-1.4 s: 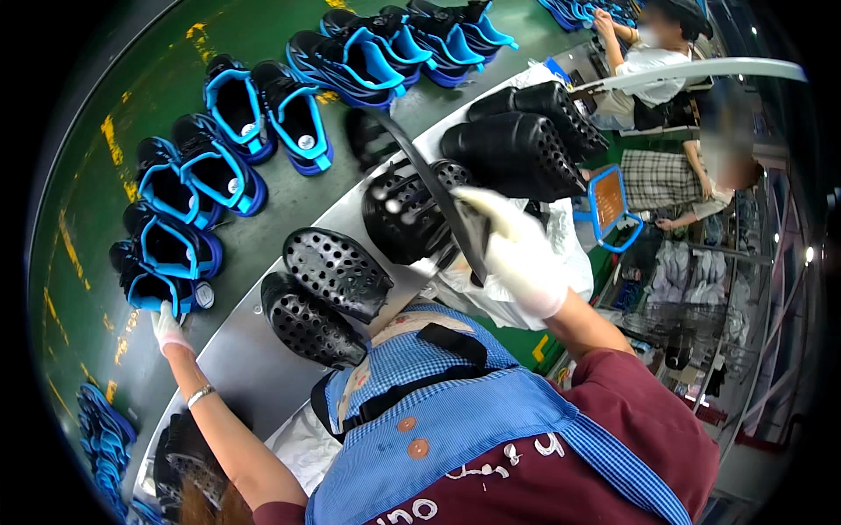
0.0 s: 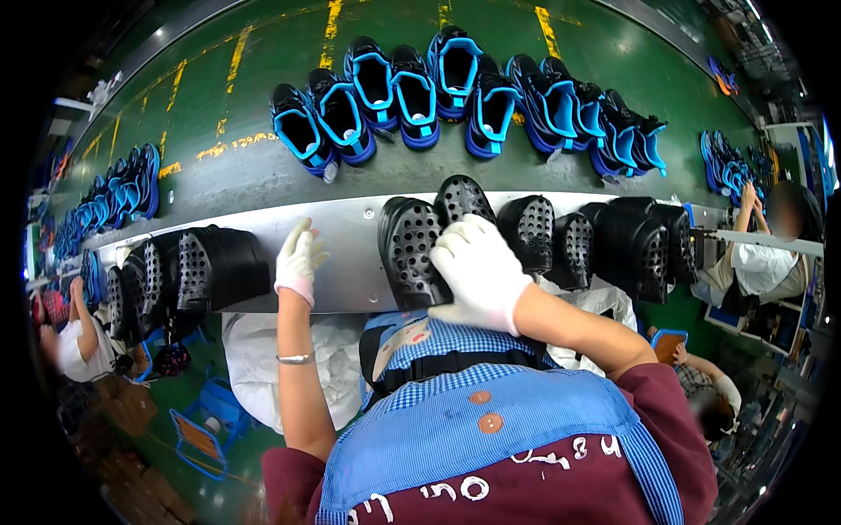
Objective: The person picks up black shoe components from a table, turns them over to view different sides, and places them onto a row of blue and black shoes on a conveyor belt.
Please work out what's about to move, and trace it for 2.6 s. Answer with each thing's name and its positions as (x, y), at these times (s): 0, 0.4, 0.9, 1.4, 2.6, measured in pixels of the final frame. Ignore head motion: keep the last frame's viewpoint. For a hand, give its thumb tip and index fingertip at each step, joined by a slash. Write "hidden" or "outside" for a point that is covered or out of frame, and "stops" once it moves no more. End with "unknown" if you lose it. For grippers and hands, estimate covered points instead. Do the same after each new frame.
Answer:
black perforated insole: (414, 252) (336, 238) (311, 168) hidden hidden
left hand: (307, 231)/(309, 220) (291, 213)/(326, 184) (295, 161)/(300, 162) (335, 159)/(331, 159) (327, 154)/(326, 130)
right hand: (438, 306)/(441, 260) (370, 275)/(367, 220) (320, 170)/(349, 167) (298, 132)/(300, 129) (550, 216)/(544, 217)

